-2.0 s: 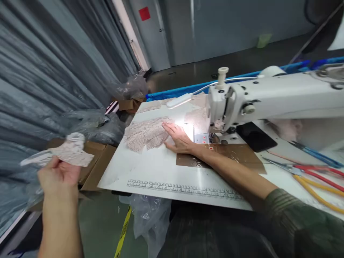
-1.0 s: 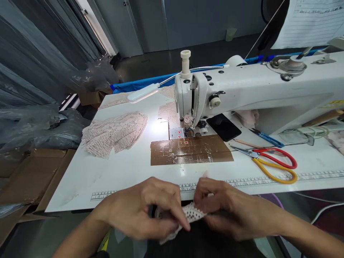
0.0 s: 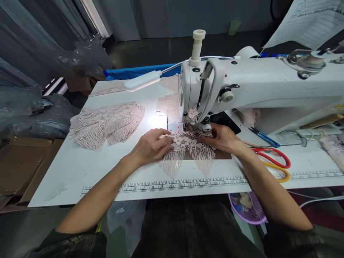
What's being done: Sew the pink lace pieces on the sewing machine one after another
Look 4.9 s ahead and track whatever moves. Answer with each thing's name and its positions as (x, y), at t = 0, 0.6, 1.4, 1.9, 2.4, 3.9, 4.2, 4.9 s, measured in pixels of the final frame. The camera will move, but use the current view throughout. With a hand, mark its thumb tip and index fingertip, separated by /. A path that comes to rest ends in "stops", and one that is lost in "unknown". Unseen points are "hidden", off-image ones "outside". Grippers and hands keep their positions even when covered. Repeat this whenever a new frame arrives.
pink lace piece: (186, 148) (172, 156) (171, 152) (173, 153) (172, 152) (171, 153) (173, 159) (176, 152)
left hand: (172, 148)/(173, 141) (174, 149)/(170, 131) (172, 144)/(164, 132) (173, 146)/(165, 132) (173, 147)/(164, 132) (167, 143)/(162, 131) (180, 149)/(182, 144) (180, 143)/(183, 134)
right hand: (198, 138)/(204, 135) (180, 130)/(174, 130) (187, 147)/(180, 139) (190, 149)/(182, 143) (190, 147)/(181, 141) (192, 154)/(181, 151) (192, 154)/(180, 151) (192, 148)/(181, 145)

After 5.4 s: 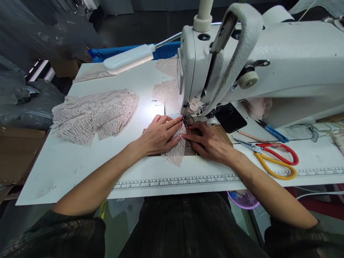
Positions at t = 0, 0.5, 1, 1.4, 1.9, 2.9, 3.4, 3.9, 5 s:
pink lace piece: (175, 147) (176, 146) (177, 146) (179, 142) (179, 138) (175, 129) (174, 132) (174, 128) (175, 126)
left hand: (180, 139)/(184, 126) (180, 139)/(184, 126) (180, 142)/(184, 135) (181, 140)/(183, 130) (182, 134)/(183, 124) (178, 143)/(176, 144) (175, 130)/(178, 129) (180, 143)/(177, 145) (178, 141)/(182, 141)
right hand: (192, 143)/(181, 139) (191, 143)/(182, 138) (191, 144)/(182, 137) (190, 140)/(183, 132) (191, 138)/(184, 130) (191, 149)/(185, 142) (188, 144)/(181, 135) (182, 155)/(184, 147) (192, 148)/(182, 145)

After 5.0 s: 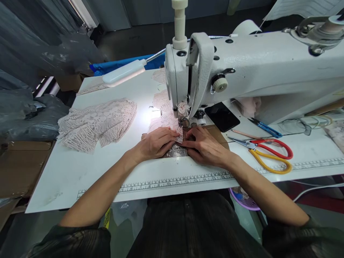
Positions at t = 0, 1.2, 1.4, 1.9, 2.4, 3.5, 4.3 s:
pink lace piece: (171, 129) (171, 130) (170, 128) (168, 125) (166, 123) (164, 118) (162, 115)
left hand: (174, 143)/(178, 143) (175, 149)/(177, 151) (173, 155)/(178, 153) (173, 153)/(178, 150) (175, 150)/(180, 142) (177, 144)/(178, 133) (178, 145)/(178, 128)
right hand: (188, 149)/(179, 147) (191, 141)/(179, 138) (190, 141)/(179, 139) (189, 140)/(180, 135) (190, 140)/(179, 133) (188, 139)/(180, 132) (196, 122)/(197, 130)

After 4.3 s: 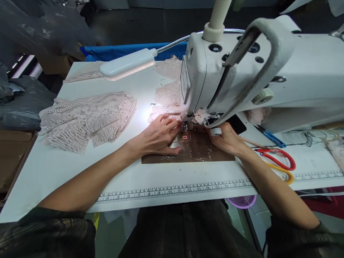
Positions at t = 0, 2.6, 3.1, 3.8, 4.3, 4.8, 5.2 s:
pink lace piece: (167, 115) (169, 97) stops
pink lace piece: (90, 120) (86, 124) (140, 158) (150, 166) (168, 175) outside (189, 191)
left hand: (182, 149)/(181, 130) (99, 121)/(103, 124) (172, 179)/(170, 172) (171, 157)/(166, 155) (181, 166)/(170, 166) outside (192, 194)/(190, 173)

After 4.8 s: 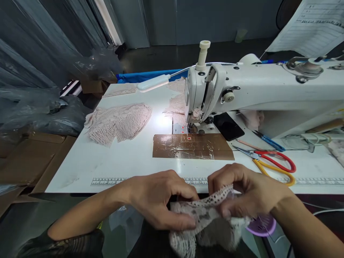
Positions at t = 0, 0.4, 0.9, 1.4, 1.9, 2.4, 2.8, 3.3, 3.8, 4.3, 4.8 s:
pink lace piece: (205, 218) (189, 171) (187, 147) (189, 149) (191, 151) (174, 154) (175, 152) stops
left hand: (197, 234)/(186, 214) (191, 172)/(191, 160) (169, 139)/(163, 143) (183, 157)/(190, 147) (182, 148)/(183, 140) (178, 147)/(176, 138) (177, 144)/(170, 130) (176, 141)/(167, 127) (178, 148)/(171, 132) (177, 145)/(170, 131) (177, 145)/(169, 130)
right hand: (224, 222)/(226, 211) (194, 161)/(196, 159) (201, 134)/(203, 135) (204, 138)/(207, 138) (201, 138)/(202, 139) (190, 140)/(187, 135) (191, 145)/(184, 139) (191, 146)/(185, 139) (192, 147)/(185, 141) (192, 146)/(185, 139) (195, 143)/(186, 140)

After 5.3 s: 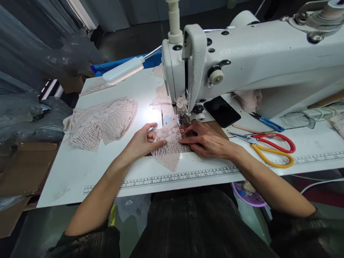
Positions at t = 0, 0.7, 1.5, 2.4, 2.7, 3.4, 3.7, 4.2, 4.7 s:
left hand: (168, 142)/(159, 125) (168, 141)/(158, 125) (176, 142)/(180, 134) (176, 144)/(180, 133) (178, 144)/(179, 131) (177, 136)/(179, 125) (177, 136)/(180, 126) (179, 135)/(180, 125) (179, 135)/(179, 128)

